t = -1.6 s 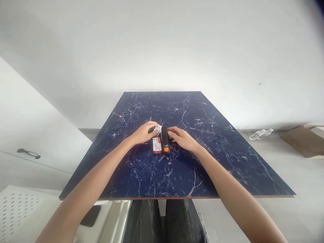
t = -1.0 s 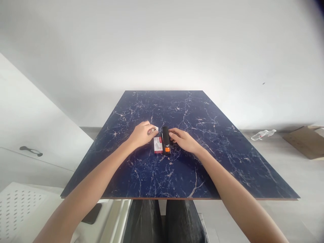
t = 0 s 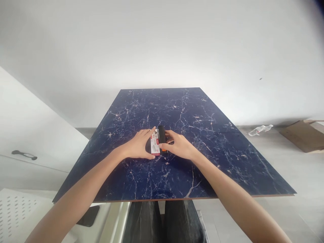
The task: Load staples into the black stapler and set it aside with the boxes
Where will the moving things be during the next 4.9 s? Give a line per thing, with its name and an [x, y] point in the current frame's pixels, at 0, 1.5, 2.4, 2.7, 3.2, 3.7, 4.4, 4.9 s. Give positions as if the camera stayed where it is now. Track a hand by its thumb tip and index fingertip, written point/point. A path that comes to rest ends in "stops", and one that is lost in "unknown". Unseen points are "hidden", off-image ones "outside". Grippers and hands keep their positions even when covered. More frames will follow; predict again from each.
black stapler with orange button: [162, 138] [225, 117] stops
red and white staple box: [155, 146] [217, 122] stops
red and white staple box: [156, 154] [217, 127] stops
small white printed box: [155, 134] [211, 115] stops
left hand: [155, 157]/[156, 127] [162, 142]/[166, 134] [163, 152]/[166, 137] unknown
right hand: [160, 146]/[161, 132] [165, 145]/[159, 128] [164, 154]/[162, 134] [164, 154]/[162, 135] [164, 154]/[162, 136] [164, 154]/[161, 136] [165, 152]/[162, 136] [173, 139]/[168, 132]

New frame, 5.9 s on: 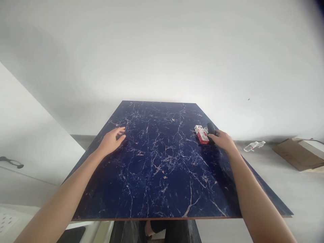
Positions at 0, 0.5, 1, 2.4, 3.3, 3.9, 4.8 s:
black stapler with orange button: [212, 130] [154, 130] [116, 139] [123, 138] [127, 137] stops
red and white staple box: [203, 136] [146, 138] [104, 143] [103, 142] [112, 130] [118, 130] [121, 132]
red and white staple box: [202, 142] [146, 145] [103, 150] hidden hidden hidden hidden
small white printed box: [199, 129] [147, 129] [112, 132] [117, 131] hidden hidden hidden
left hand: [125, 135]/[126, 128] [126, 136]/[128, 129] [109, 132]/[112, 132] [108, 147]/[113, 137] [115, 132]/[113, 122] [120, 133]/[122, 124] [124, 135]/[126, 127]
right hand: [209, 134]/[211, 134] [153, 137]/[157, 130] [126, 130]/[127, 128] [141, 134]/[133, 135] [141, 122]/[138, 122] [124, 131]/[123, 131] [127, 132]/[126, 134]

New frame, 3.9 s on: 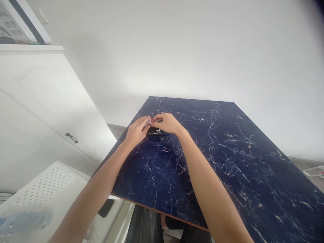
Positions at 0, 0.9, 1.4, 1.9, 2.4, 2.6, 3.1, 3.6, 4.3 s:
right hand: [153, 124]/[151, 124] [155, 126]/[154, 128] [153, 123]/[153, 122] [155, 124]/[153, 123] [166, 120]/[163, 115] [161, 116]/[158, 113] [154, 117]/[153, 118] [152, 118]/[151, 121] [150, 121]/[150, 119]

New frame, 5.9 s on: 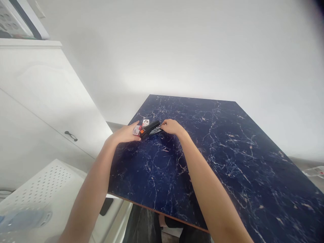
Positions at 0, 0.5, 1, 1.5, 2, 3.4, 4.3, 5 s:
black stapler with orange button: [151, 130] [156, 128] [151, 129] [151, 129] [151, 129] [151, 129] [158, 132] [181, 154]
red and white staple box: [137, 130] [137, 129] [137, 129] [133, 126] [133, 128] [134, 128] hidden [176, 142]
red and white staple box: hidden hidden hidden [139, 131] [139, 131] [139, 131] hidden [173, 149]
small white printed box: [146, 123] [146, 123] [146, 123] [146, 123] [146, 123] [146, 123] [158, 122] [184, 145]
left hand: [141, 139]/[140, 123] [154, 131]/[157, 121] [138, 133]/[141, 127] [134, 129]/[136, 125] [134, 124]/[138, 121] [185, 157]/[186, 143] [158, 127]/[161, 123] [172, 146]/[178, 142]
right hand: [162, 128]/[162, 128] [167, 139]/[166, 134] [162, 127]/[163, 123] [162, 127]/[163, 120] [165, 127]/[164, 120] [182, 160]/[181, 142] [183, 155]/[181, 145] [199, 156]/[185, 143]

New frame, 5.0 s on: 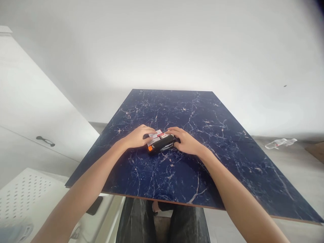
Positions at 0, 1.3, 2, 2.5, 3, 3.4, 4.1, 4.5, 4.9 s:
black stapler with orange button: [162, 144] [166, 141] [166, 141] [167, 141] [167, 141] stops
red and white staple box: [155, 134] [157, 130] [156, 130] [149, 123] [154, 129] [163, 135] [163, 128] [167, 131] [166, 131]
small white printed box: [164, 136] [171, 130] stops
left hand: [153, 138]/[158, 133] [149, 141]/[156, 133] [160, 133]/[157, 131] [148, 121]/[151, 116] [158, 130]/[159, 123] [166, 134]/[168, 130] [155, 124]/[158, 116] [158, 131]/[160, 126] [158, 128]/[159, 124]
right hand: [177, 144]/[164, 133] [173, 144]/[171, 139] [171, 145]/[168, 138] [178, 145]/[171, 132] [185, 143]/[181, 139] [176, 138]/[171, 128] [171, 138]/[168, 125] stops

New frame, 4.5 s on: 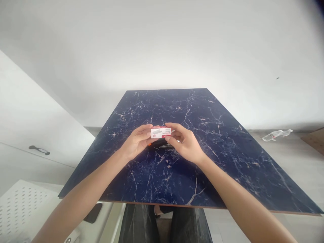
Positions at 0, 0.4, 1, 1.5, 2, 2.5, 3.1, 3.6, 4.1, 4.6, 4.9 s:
red and white staple box: [161, 132] [160, 133] [156, 129] [159, 133] [158, 130] [155, 127] [160, 131] [159, 131] [171, 165] stops
strip of metal staples: hidden hidden hidden hidden hidden [182, 127] hidden hidden hidden [193, 133] [190, 133]
left hand: [151, 133]/[153, 128] [151, 129]/[152, 126] [151, 130]/[149, 125] [153, 134]/[151, 127] [153, 130]/[150, 125] [150, 127]/[148, 125] [155, 133]/[152, 130] [158, 135]/[152, 131] [166, 164]/[167, 157] [155, 141]/[155, 143] [158, 149]/[161, 136]
right hand: [167, 138]/[165, 126] [165, 139]/[164, 127] [173, 134]/[168, 132] [171, 135]/[170, 139] [175, 132]/[170, 134] [183, 126]/[181, 126] [172, 131]/[169, 131] [170, 134]/[165, 130] [186, 128]/[183, 126] [200, 130]/[191, 125] [193, 134]/[190, 133]

